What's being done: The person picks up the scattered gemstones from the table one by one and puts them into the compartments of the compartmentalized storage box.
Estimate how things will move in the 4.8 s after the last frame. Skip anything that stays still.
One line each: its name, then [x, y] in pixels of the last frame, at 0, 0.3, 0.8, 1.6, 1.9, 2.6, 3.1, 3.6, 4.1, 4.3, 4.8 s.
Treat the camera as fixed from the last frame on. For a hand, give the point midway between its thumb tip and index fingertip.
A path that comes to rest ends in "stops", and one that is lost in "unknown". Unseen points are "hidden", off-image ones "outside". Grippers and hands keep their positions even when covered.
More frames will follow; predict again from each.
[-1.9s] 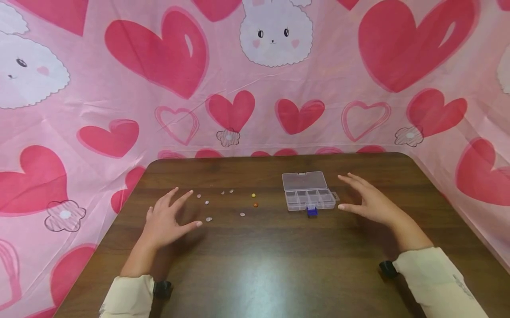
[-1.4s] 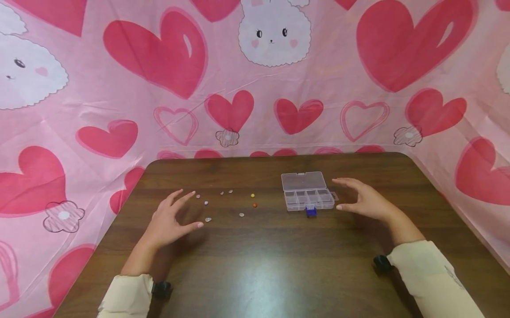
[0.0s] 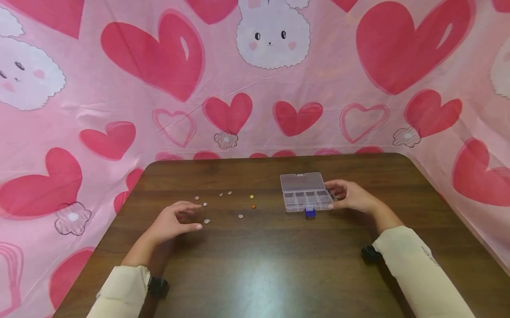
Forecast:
pale teardrop gemstone: [207, 221] [207, 221] [207, 221] [207, 221] [207, 221] [208, 222] [210, 221] [220, 214] [234, 211] [238, 210] [250, 209]
left hand: [199, 219] [200, 218] [201, 217] [203, 226] [205, 225] [206, 226] [207, 225] [218, 217] [231, 215] [237, 214] [248, 212]

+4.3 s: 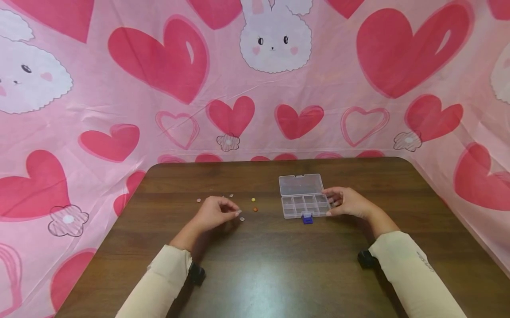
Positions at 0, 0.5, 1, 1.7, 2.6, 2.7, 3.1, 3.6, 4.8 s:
pale teardrop gemstone: [240, 211] [251, 210] [260, 208] [272, 206] [282, 205] stops
left hand: [238, 215] [250, 213] [258, 211] [271, 208] [284, 207] [284, 206] [286, 203] [284, 202] [269, 205]

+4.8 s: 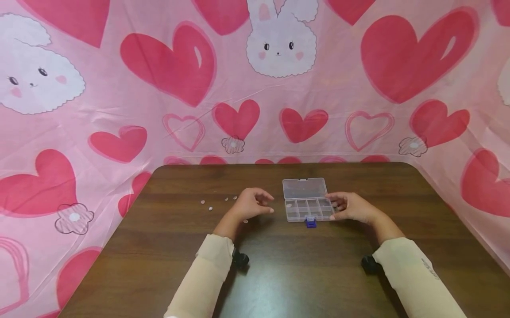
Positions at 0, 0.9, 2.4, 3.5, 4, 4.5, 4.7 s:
pale round gemstone: [245, 221] [245, 221] [245, 221] [249, 217] [254, 213] [258, 213] [261, 212]
left hand: [273, 207] [257, 213] [247, 225] [251, 218] [255, 215] [260, 214] [262, 213]

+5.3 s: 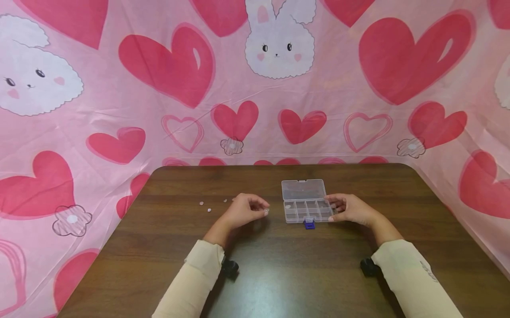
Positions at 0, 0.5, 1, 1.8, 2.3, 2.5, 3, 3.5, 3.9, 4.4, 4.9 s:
pale round gemstone: [266, 212] [272, 210] [281, 210] [291, 215] stops
left hand: [268, 213] [274, 211] [283, 210] [293, 216] [291, 215] [288, 214] [284, 213] [278, 214] [272, 213] [267, 215] [261, 213]

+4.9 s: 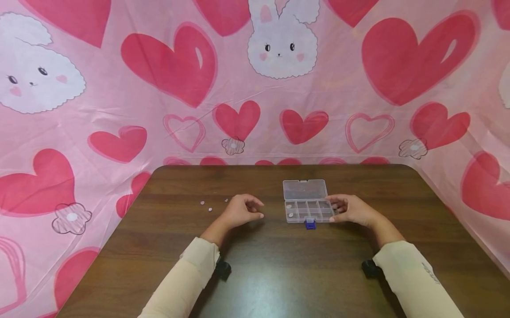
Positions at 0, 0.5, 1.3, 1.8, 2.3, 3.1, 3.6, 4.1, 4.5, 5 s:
orange gemstone: hidden hidden [258, 213] [259, 214] [259, 213] [263, 212] [267, 210] [274, 209] [278, 208] [284, 206]
left hand: [262, 213] [259, 210] [260, 217] [260, 218] [260, 217] [264, 215] [268, 212] [274, 211] [279, 210] [285, 210]

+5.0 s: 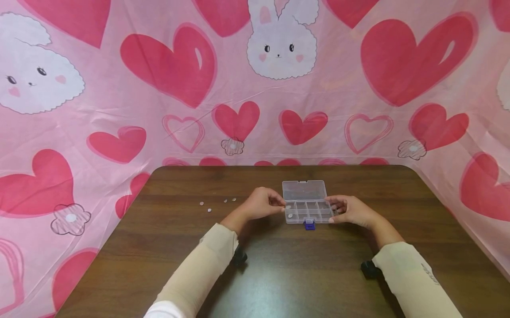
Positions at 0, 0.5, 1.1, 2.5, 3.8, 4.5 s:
orange gemstone: [284, 207] [292, 205] [298, 206] hidden hidden hidden
left hand: [285, 210] [292, 208] [301, 208] [299, 209] [281, 209] [270, 208]

